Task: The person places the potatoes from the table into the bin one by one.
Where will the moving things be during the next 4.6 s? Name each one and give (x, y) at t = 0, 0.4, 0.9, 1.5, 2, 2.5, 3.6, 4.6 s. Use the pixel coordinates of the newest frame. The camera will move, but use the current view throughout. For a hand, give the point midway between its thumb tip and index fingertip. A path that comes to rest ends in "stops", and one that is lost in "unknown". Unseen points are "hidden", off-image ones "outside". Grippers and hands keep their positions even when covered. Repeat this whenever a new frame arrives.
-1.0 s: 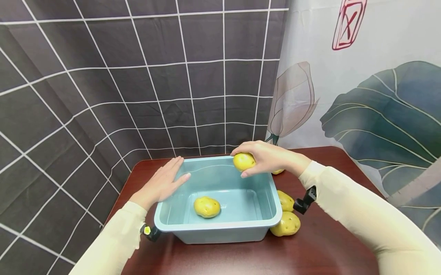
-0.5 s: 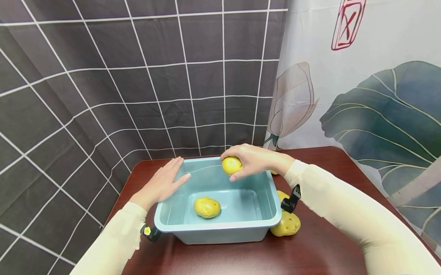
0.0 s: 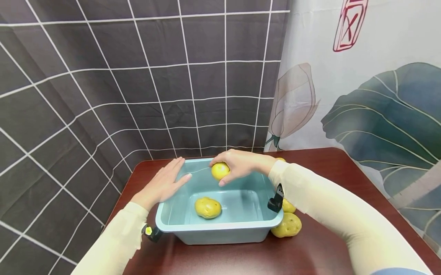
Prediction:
yellow potato: (221, 171) (215, 174) (210, 182) (210, 188) (216, 191) (217, 193) (227, 203) (227, 203)
right hand: (217, 176) (212, 180) (207, 188) (208, 195) (210, 196) (212, 198) (208, 194) (208, 186)

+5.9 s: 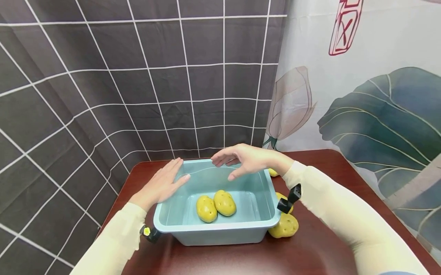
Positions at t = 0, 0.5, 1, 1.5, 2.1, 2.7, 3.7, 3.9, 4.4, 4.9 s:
right hand: (223, 171) (251, 162) (270, 161) (284, 162) (292, 179) (287, 193) (285, 197) (285, 197) (290, 195) (293, 193)

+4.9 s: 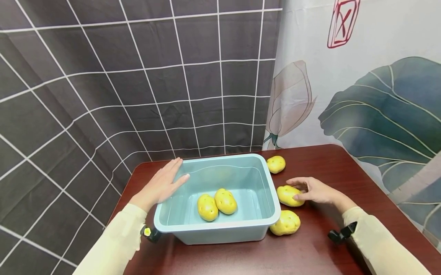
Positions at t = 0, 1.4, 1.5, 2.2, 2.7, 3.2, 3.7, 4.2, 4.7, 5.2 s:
yellow potato: (290, 196) (288, 195) (288, 195) (291, 188) (292, 180) (294, 173) (291, 167) (281, 161) (266, 157) (254, 159)
right hand: (294, 190) (284, 195) (284, 195) (288, 188) (289, 180) (291, 172) (287, 166) (277, 161) (261, 158) (248, 161)

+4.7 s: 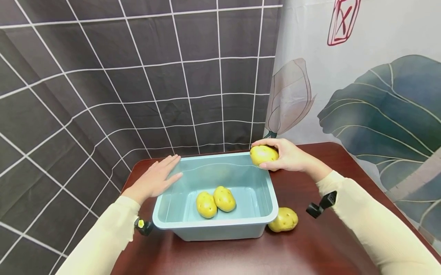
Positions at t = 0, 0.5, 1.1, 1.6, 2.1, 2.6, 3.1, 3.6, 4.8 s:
yellow potato: (265, 156) (253, 158) (237, 158) (216, 164) (203, 177) (198, 188) (200, 194) (201, 188) (191, 200)
right hand: (260, 156) (247, 160) (232, 159) (211, 168) (198, 180) (195, 193) (197, 198) (194, 189) (192, 176)

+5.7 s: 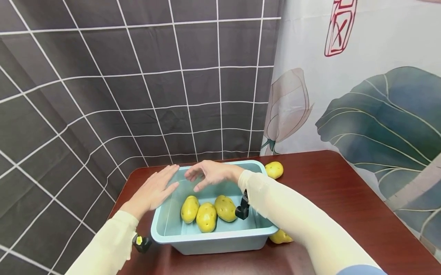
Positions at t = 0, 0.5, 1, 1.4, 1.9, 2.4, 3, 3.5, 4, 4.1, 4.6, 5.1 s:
right hand: (192, 185) (190, 181) (201, 162) (240, 156) (272, 161) (289, 170) (297, 182) (297, 190) (295, 200) (294, 204) (289, 221) (287, 227)

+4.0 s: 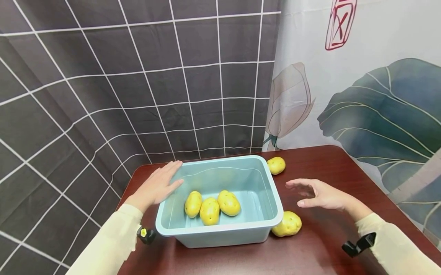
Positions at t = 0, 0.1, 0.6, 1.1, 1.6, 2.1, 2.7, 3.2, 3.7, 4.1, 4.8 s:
yellow potato: (287, 224) (287, 224) (287, 224) (287, 224) (289, 220) (295, 208) (301, 194) (299, 189) (298, 188) stops
right hand: (297, 194) (296, 199) (291, 215) (289, 221) (290, 217) (298, 205) (306, 192) (304, 186) (297, 187) (293, 188) (293, 188)

